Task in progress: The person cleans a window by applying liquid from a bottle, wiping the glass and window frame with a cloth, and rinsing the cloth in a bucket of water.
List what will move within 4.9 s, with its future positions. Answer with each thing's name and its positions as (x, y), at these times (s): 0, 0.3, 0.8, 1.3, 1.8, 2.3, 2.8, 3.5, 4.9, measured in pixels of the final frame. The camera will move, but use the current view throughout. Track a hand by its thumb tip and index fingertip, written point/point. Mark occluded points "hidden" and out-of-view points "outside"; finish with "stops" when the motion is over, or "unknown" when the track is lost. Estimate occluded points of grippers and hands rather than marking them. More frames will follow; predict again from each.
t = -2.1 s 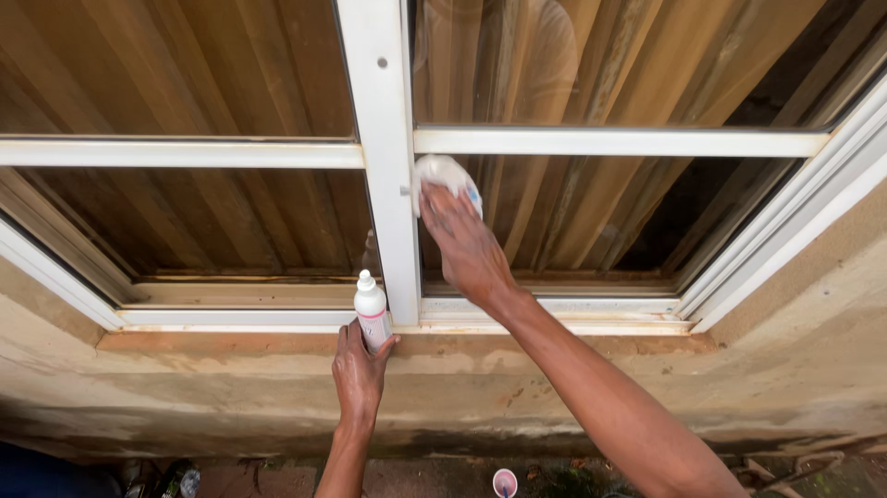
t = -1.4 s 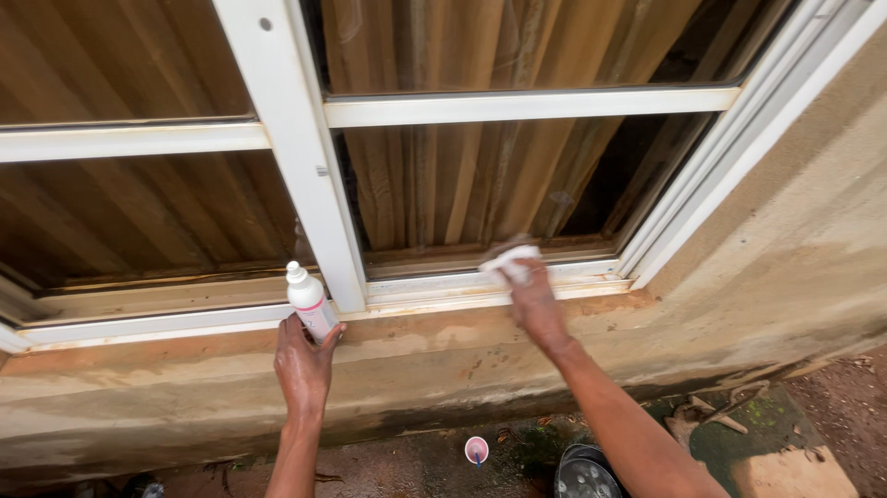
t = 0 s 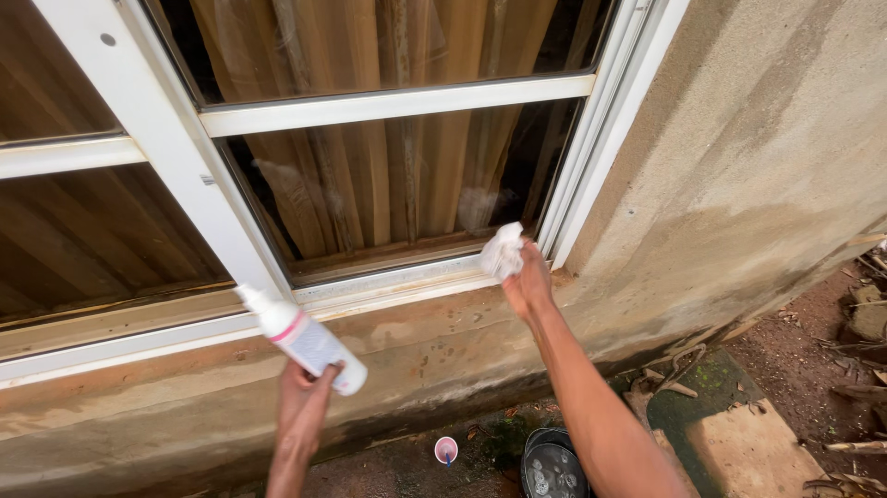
white spray bottle with pink band: (305, 342) (413, 366) (407, 380) (368, 396) (358, 393) (449, 315) (501, 289) (595, 321) (591, 346)
white cloth: (503, 252) (453, 352) (384, 379) (339, 415) (322, 400) (390, 407) (373, 405) (404, 407) (401, 429)
left hand: (339, 365)/(324, 353) (427, 389)/(429, 360) (420, 414)/(388, 381) (387, 457)/(365, 421) (375, 457)/(341, 409) (418, 414)/(404, 392) (386, 397)/(379, 395) (414, 400)/(411, 399) (410, 426)/(408, 422)
right hand: (518, 248)/(511, 234) (458, 335)/(446, 324) (388, 394)/(405, 336) (388, 376)/(354, 334) (356, 358)/(395, 296) (438, 294)/(479, 235) (490, 266)/(526, 225) (593, 291)/(651, 260) (587, 312)/(637, 275)

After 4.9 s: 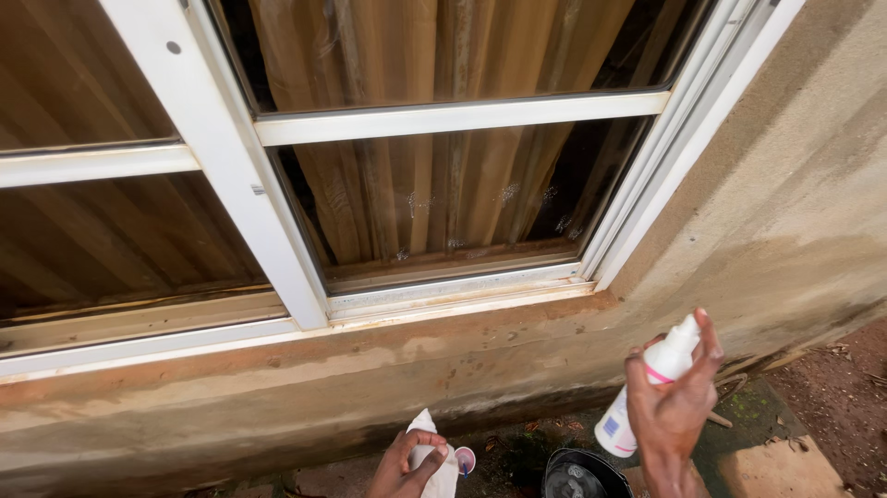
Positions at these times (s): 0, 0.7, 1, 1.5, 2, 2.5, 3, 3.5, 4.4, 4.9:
white spray bottle with pink band: (649, 387) (690, 373) (579, 362) (589, 320) (440, 322) (330, 393) (309, 305) (308, 309) (322, 313) (322, 313)
white cloth: (432, 455) (437, 428) (424, 417) (376, 438) (413, 427) (322, 420) (293, 446) (311, 419) (534, 325) (534, 210)
left hand: (442, 452)/(440, 447) (443, 424)/(441, 416) (425, 411)/(426, 403) (375, 431)/(374, 423) (416, 420)/(416, 410) (367, 438)/(337, 413) (308, 440)/(293, 422) (311, 421)/(315, 400) (501, 330)/(505, 312) (444, 326)/(430, 289)
right hand: (644, 349)/(704, 314) (692, 326)/(771, 295) (559, 329)/(614, 284) (577, 289)/(644, 244) (420, 293)/(446, 244) (324, 394)/(344, 328) (309, 337)/(332, 284) (313, 350)/(347, 288) (542, 314)/(535, 296) (524, 235)/(528, 210)

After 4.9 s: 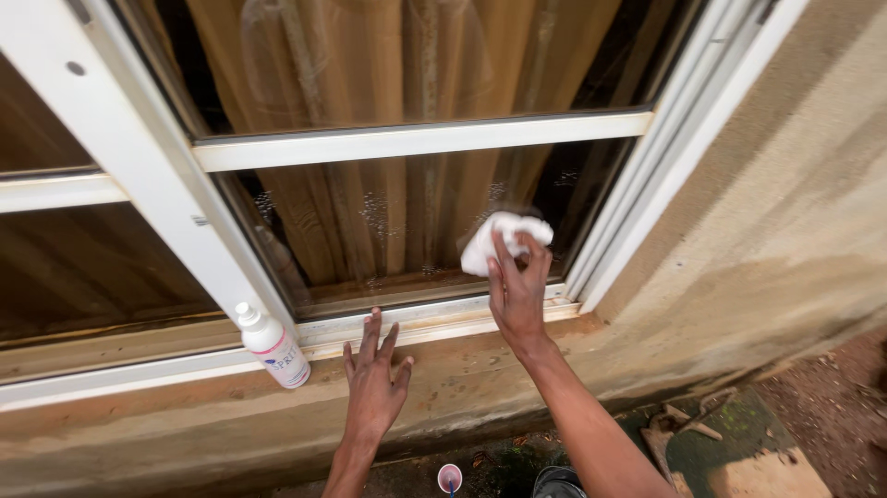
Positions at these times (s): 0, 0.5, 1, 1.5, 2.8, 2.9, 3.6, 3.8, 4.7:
white cloth: (502, 239) (478, 259) (475, 238) (467, 253) (499, 191) (459, 254) (386, 299) (371, 189) (309, 309)
left hand: (410, 360)/(395, 320) (404, 348)/(383, 316) (409, 346)/(388, 316) (406, 335)/(392, 311) (404, 344)/(389, 314) (402, 342)/(388, 315) (375, 373)/(360, 341) (372, 382)/(357, 348) (363, 392)/(353, 367)
right hand: (491, 265)/(495, 239) (483, 264)/(483, 252) (485, 248)/(484, 247) (466, 269)/(456, 253) (488, 221)/(493, 193) (455, 277)/(443, 255) (400, 307)/(373, 297) (374, 220)/(351, 199) (337, 325)/(287, 313)

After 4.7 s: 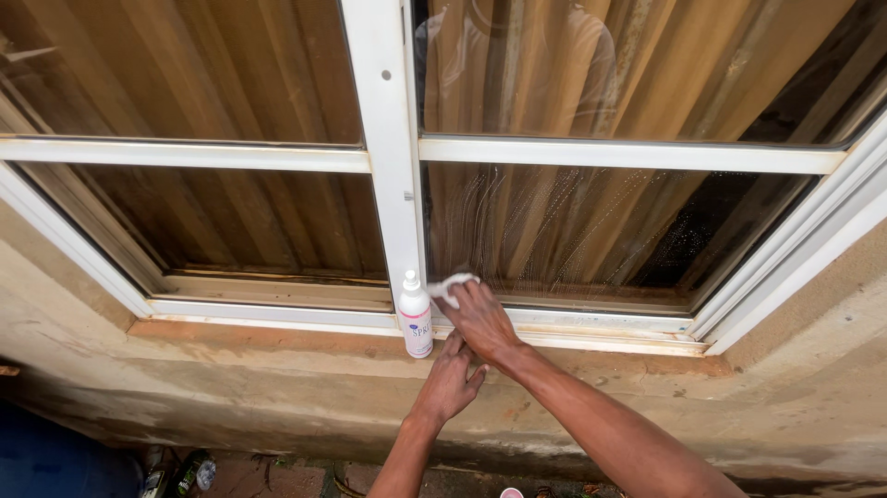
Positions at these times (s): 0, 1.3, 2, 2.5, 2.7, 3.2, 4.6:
white cloth: (450, 286) (741, 262) (739, 204) (547, 199) (455, 195) (448, 293) (583, 308)
right hand: (470, 306)/(433, 286) (702, 284)/(739, 247) (720, 219)/(740, 181) (543, 223)/(543, 176) (468, 224)/(439, 178) (454, 327)/(430, 295) (586, 332)/(576, 313)

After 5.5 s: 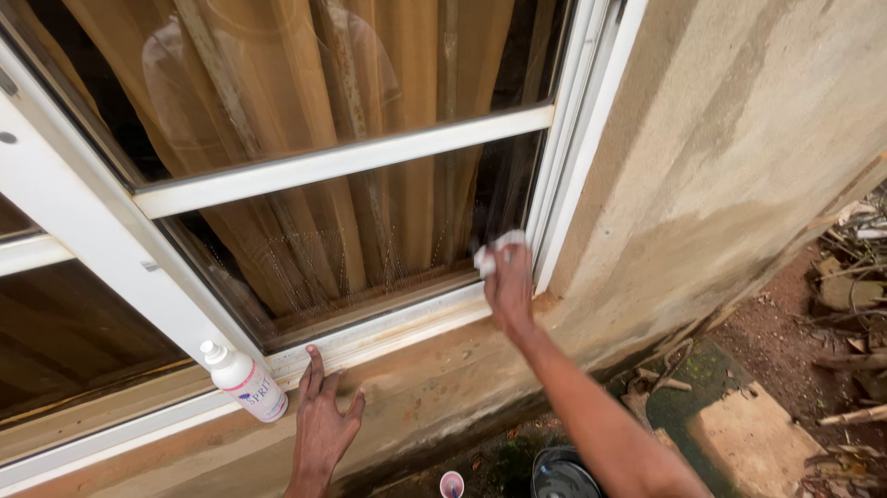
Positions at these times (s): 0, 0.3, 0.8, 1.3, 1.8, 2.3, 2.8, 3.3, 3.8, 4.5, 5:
white cloth: (499, 250) (500, 179) (467, 168) (421, 215) (376, 304) (329, 336) (271, 312) (188, 248) (275, 351) (499, 276) (523, 167)
left hand: (360, 392)/(342, 373) (358, 391)/(340, 370) (359, 391)/(341, 372) (358, 394)/(339, 373) (360, 397)/(338, 372) (357, 402)/(340, 381) (352, 401)/(334, 381) (348, 405)/(332, 386) (348, 405)/(337, 390) (356, 396)/(337, 383) (359, 397)/(339, 383)
right hand: (497, 270)/(486, 255) (495, 203)/(485, 182) (474, 185)/(466, 169) (424, 233)/(413, 214) (396, 309)/(377, 301) (347, 330)/(327, 325) (281, 321)/(265, 314) (207, 255)/(167, 237) (303, 370)/(272, 352) (504, 285)/(501, 270) (496, 196)/(514, 147)

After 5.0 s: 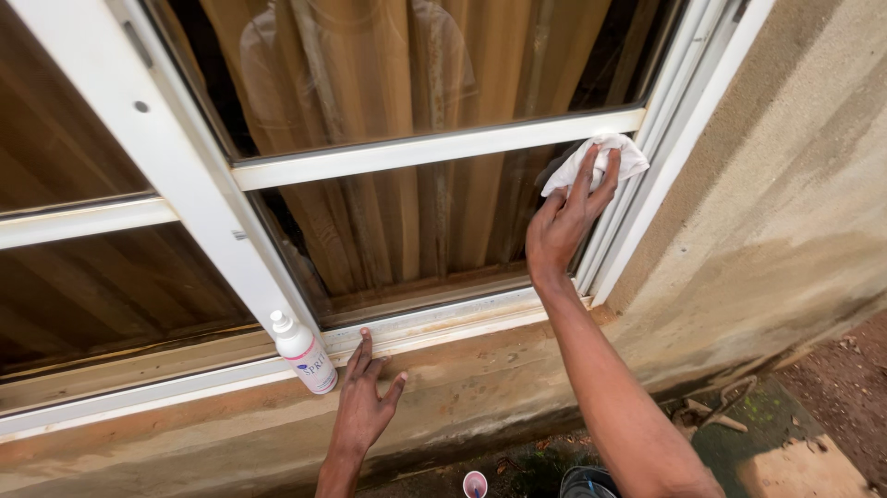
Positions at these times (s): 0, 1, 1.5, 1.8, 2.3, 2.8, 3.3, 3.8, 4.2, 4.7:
white cloth: (599, 163) (569, 209) (277, 217) (352, 299) (517, 272) (517, 400) (634, 486) outside outside (563, 494)
left hand: (404, 376)/(386, 361) (377, 444)/(378, 425) (349, 453)/(355, 439) (338, 467)/(343, 455) (324, 461)/(331, 448) (458, 431)/(450, 402) (618, 464)/(616, 468) outside/(603, 492) (575, 496)/(577, 488) (576, 473)/(577, 491)
right hand: (565, 192)/(593, 142) (537, 219)/(569, 188) (320, 262)/(258, 222) (380, 318)/(341, 304) (512, 285)/(529, 272) (547, 395)/(534, 376) (673, 494)/(647, 484) outside outside (582, 493)/(569, 492)

